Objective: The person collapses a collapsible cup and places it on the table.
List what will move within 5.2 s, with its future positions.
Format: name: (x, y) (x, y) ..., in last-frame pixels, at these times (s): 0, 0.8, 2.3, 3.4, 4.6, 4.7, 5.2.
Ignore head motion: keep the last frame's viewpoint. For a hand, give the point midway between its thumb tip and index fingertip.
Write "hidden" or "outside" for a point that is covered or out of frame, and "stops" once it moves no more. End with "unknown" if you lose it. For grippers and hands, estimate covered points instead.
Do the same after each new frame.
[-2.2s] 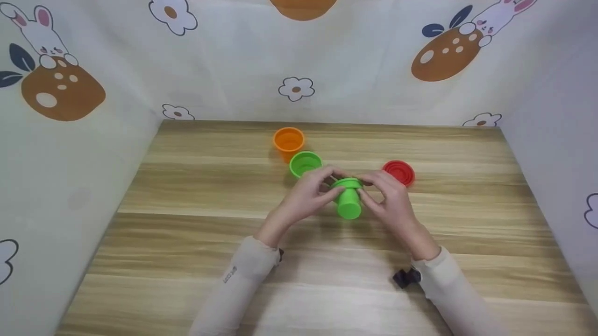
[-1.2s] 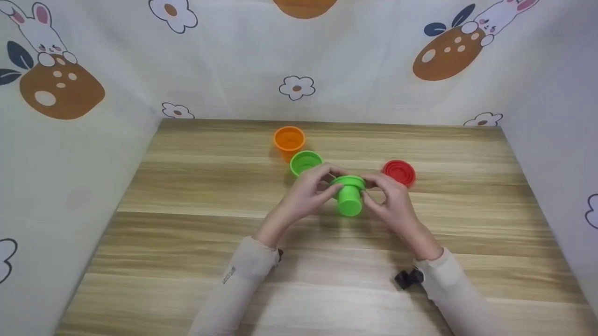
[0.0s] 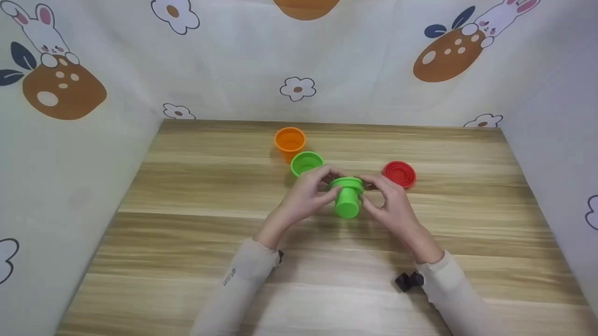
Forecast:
green collapsible cup: (348, 196) (350, 195) (350, 195) (349, 191) (345, 180) stops
left hand: (339, 185) (340, 187) (339, 186) (339, 180) (332, 183) (330, 183) (327, 183)

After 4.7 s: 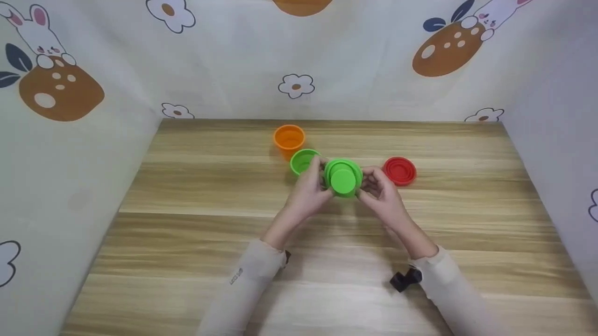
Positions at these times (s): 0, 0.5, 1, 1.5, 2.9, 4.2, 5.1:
green collapsible cup: (343, 177) (341, 178) (349, 178) (351, 179) (350, 184) (348, 192) (348, 190)
left hand: (330, 181) (326, 181) (330, 180) (333, 183) (338, 179) (338, 192) (336, 191)

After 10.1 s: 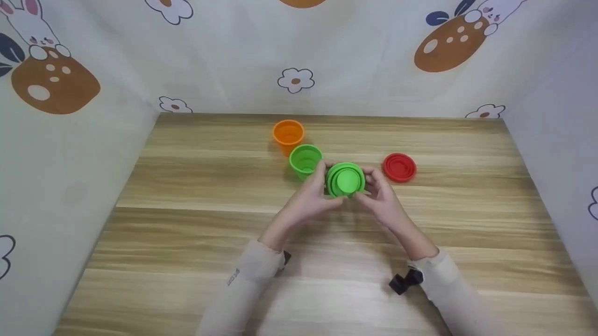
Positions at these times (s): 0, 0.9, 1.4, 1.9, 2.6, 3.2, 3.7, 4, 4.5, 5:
green collapsible cup: (346, 180) (346, 181) (345, 180) (346, 180) (349, 180) (346, 181) (354, 184) (361, 182) (365, 175) (365, 174)
left hand: (338, 185) (336, 183) (337, 183) (335, 183) (334, 184) (335, 181) (340, 188) (345, 184) (350, 176) (348, 179)
right hand: (350, 185) (348, 186) (348, 186) (349, 185) (352, 187) (358, 183) (363, 183) (367, 182) (368, 177) (367, 177)

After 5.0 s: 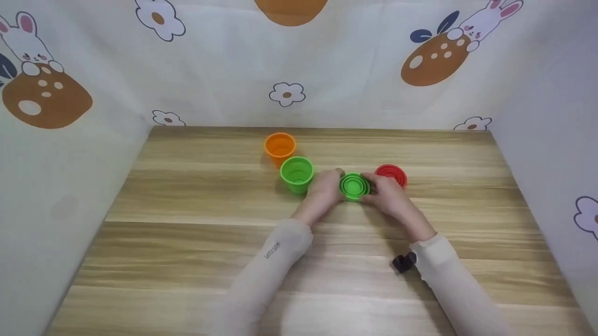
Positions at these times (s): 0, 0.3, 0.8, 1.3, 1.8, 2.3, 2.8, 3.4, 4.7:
green collapsible cup: (354, 186) (353, 186) (352, 188) (351, 191) (344, 197) stops
green collapsible cup: (297, 175) (297, 175) (297, 175) (297, 175) (297, 175) (297, 175) (297, 175) (297, 176) (309, 190)
left hand: (340, 190) (338, 191) (337, 187) (339, 190) (343, 170) (294, 157) (278, 168) (282, 176) (301, 180)
right hand: (358, 189) (358, 188) (357, 189) (357, 188) (350, 174) (334, 171) (316, 173) (306, 176) (316, 179)

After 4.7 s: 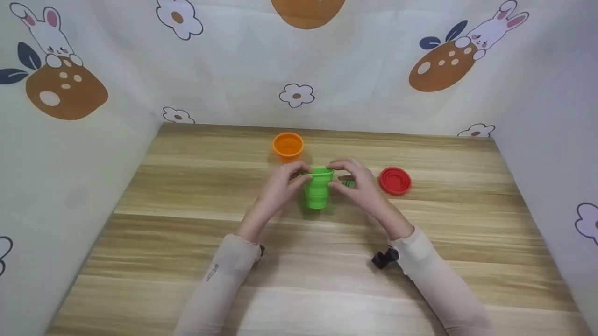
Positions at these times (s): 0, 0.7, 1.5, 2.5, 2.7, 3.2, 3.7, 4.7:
green collapsible cup: (318, 188) (326, 195) (329, 198) (332, 195) stops
left hand: (309, 179) (317, 187) stops
right hand: (324, 178) (331, 184) stops

